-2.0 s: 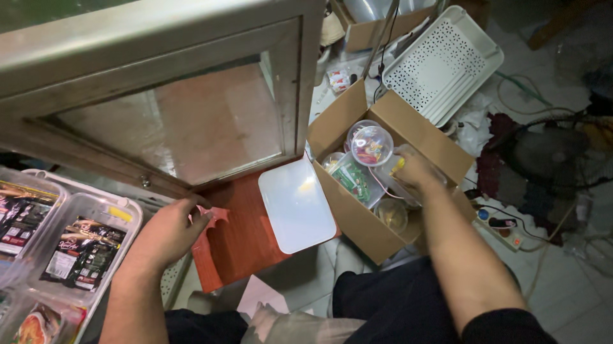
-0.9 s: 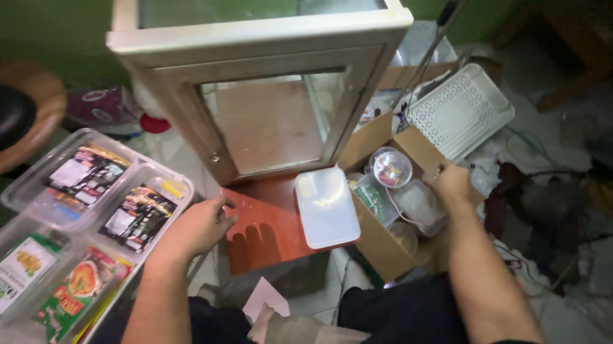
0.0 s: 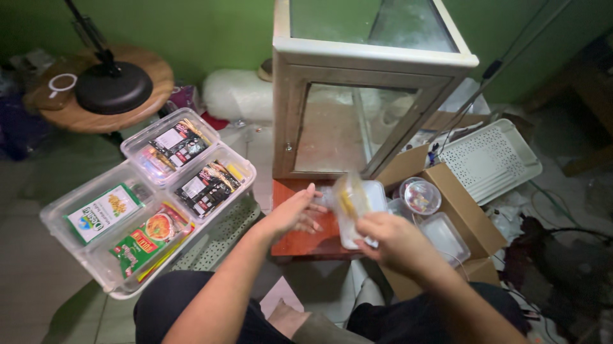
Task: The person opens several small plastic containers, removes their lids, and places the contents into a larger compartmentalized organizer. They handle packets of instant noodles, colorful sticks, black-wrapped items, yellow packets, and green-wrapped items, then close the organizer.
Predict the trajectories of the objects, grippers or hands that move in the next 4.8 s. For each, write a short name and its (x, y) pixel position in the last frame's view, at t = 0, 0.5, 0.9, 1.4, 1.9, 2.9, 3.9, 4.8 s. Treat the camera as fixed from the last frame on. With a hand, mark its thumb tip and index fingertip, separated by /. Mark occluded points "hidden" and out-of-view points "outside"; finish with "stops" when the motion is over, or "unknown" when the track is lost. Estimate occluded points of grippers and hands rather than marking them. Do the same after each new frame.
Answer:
clear container of yellow packets: (351, 206) (312, 214) (303, 218) (307, 223) (307, 223) (304, 229) (303, 230) (301, 244)
clear plastic lid: (352, 205) (312, 213) (304, 218) (308, 223) (308, 223) (306, 229) (304, 230) (303, 244)
left hand: (310, 187)/(320, 196) (292, 212)/(289, 193) (283, 223)/(277, 199) (290, 231)/(288, 209) (291, 235)/(285, 210) (292, 221)/(282, 196) (290, 221)/(280, 198) (278, 214)/(278, 213)
right hand: (358, 244)/(365, 234) (333, 263)/(326, 258) (326, 263)/(319, 259) (325, 265)/(319, 262) (322, 208)/(323, 186) (308, 205)/(308, 188) (306, 206)/(309, 189) (291, 217)/(287, 201)

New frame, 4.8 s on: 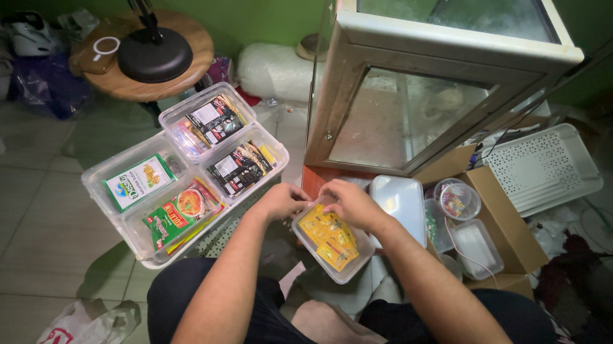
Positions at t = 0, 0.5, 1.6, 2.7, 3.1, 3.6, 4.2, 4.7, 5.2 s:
clear container of yellow packets: (332, 240) (332, 232) (327, 205) (327, 206) (326, 204) (326, 202) (281, 181) (238, 165) (239, 163)
clear plastic lid: (332, 239) (332, 231) (412, 203) (399, 215) stops
left hand: (310, 205)/(310, 205) (307, 200)/(305, 199) (295, 190)/(290, 190) (297, 192)/(293, 193) (293, 197)/(293, 191) (291, 198)/(288, 190) (235, 182)/(235, 185) (201, 179)/(199, 182) (204, 179)/(199, 183)
right hand: (325, 211)/(322, 195) (325, 210)/(321, 195) (449, 221)/(452, 222) (436, 251)/(428, 249) (380, 234)/(381, 218) (362, 226)/(367, 205) (328, 189)/(327, 167) (283, 160)/(279, 144) (281, 157)/(278, 140)

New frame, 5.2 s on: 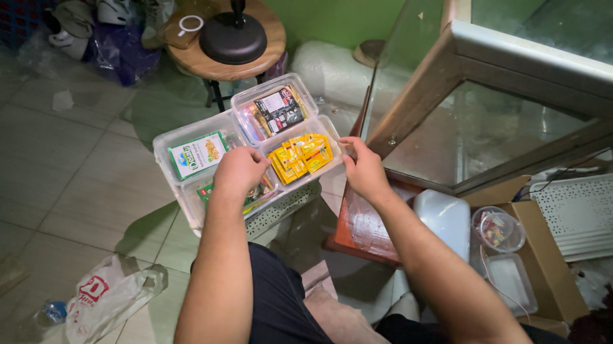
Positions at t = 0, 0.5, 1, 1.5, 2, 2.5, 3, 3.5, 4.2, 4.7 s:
clear container of white straws: (511, 284) (511, 284) (511, 284) (511, 284) (511, 290) (525, 294) (541, 294) (561, 238) (397, 227) (381, 225)
clear plastic lid: (511, 283) (511, 283) (511, 283) (511, 283) (512, 290) (527, 294) (542, 294) (562, 237) (397, 226) (381, 224)
left hand: (267, 163)/(261, 166) (298, 146)/(287, 149) (405, 201)/(396, 194) (425, 207)/(420, 201) (419, 208)/(413, 201) (410, 207)/(406, 199) (409, 206)/(403, 199) (389, 213)/(387, 202) (393, 216)/(378, 200) (362, 228)/(360, 206)
right hand: (344, 157)/(343, 140) (363, 178)/(362, 161) (472, 228)/(470, 219) (610, 242)/outside (513, 277)/(516, 261) (499, 266)/(511, 268) (546, 271)/(558, 275) (555, 262)/(569, 259) (406, 288)/(403, 281) (396, 278)/(394, 274)

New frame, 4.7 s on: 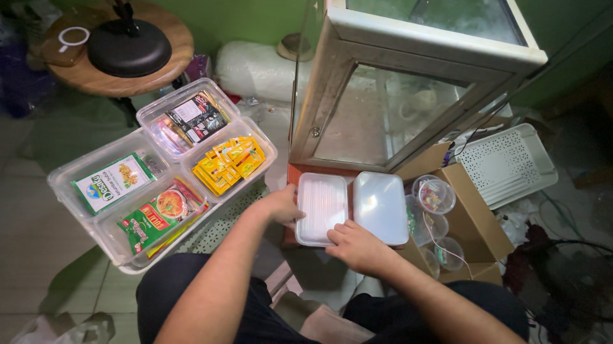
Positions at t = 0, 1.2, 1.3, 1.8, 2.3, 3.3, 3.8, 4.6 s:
clear container of white straws: (322, 209) (323, 213) (322, 213) (322, 213) (317, 221) (318, 234) (320, 230) (318, 215)
clear plastic lid: (322, 208) (323, 212) (322, 212) (322, 212) (318, 220) (319, 234) (320, 229) (389, 211)
left hand: (302, 217)/(297, 196) (315, 201)/(303, 172) (314, 201)/(303, 174) (314, 201)/(302, 177) (302, 179)/(298, 184) (297, 197)/(298, 192) (299, 194)/(299, 188) (291, 190)/(288, 185)
right hand: (337, 257)/(335, 253) (333, 198)/(336, 176) (332, 198)/(335, 176) (332, 199)/(336, 177) (322, 203)/(322, 178) (310, 202)/(308, 189) (311, 199)/(308, 188) (415, 216)/(408, 205)

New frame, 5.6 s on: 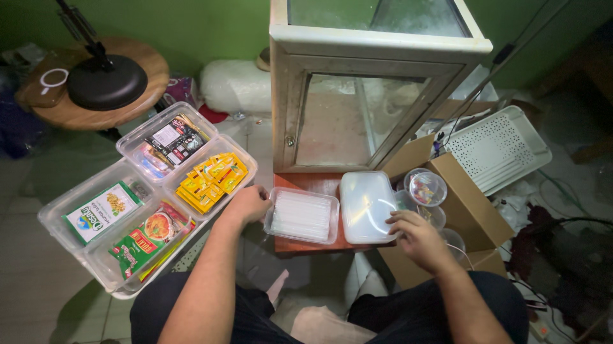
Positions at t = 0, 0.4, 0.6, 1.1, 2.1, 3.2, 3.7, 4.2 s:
clear container of white straws: (303, 216) (302, 215) (303, 214) (303, 214) (223, 173) (213, 172) stops
left hand: (267, 202)/(265, 201) (268, 204)/(266, 201) (266, 206)/(266, 203) (264, 213)/(265, 201) (175, 190)/(168, 199) (164, 165)/(155, 173) (290, 190)/(280, 188) (327, 202)/(323, 194)
right hand: (400, 236)/(393, 231) (396, 235)/(385, 230) (360, 231)/(362, 211) (328, 238)/(333, 213) (261, 178)/(259, 152) (247, 187)/(245, 159) (340, 193)/(332, 173) (450, 169)/(451, 166)

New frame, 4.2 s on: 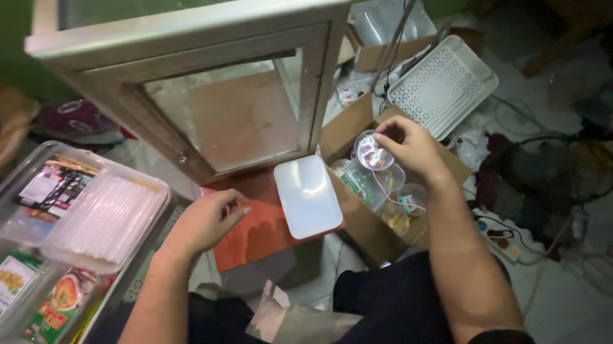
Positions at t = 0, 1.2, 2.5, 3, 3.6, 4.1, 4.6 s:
clear container of green packets: (361, 184) (363, 184) (395, 192) (412, 189) (326, 199) (244, 238) (241, 233)
left hand: (246, 213)/(242, 204) (245, 209)/(239, 201) (232, 220)/(226, 207) (224, 225)/(220, 213) (210, 226)/(213, 222) (206, 241)/(199, 221) (214, 241)/(203, 226)
right hand: (375, 137)/(377, 133) (376, 192)/(387, 174) (415, 181)/(413, 178) (438, 173)/(441, 172) (356, 168)/(352, 167) (259, 198)/(260, 196) (240, 199)/(242, 198)

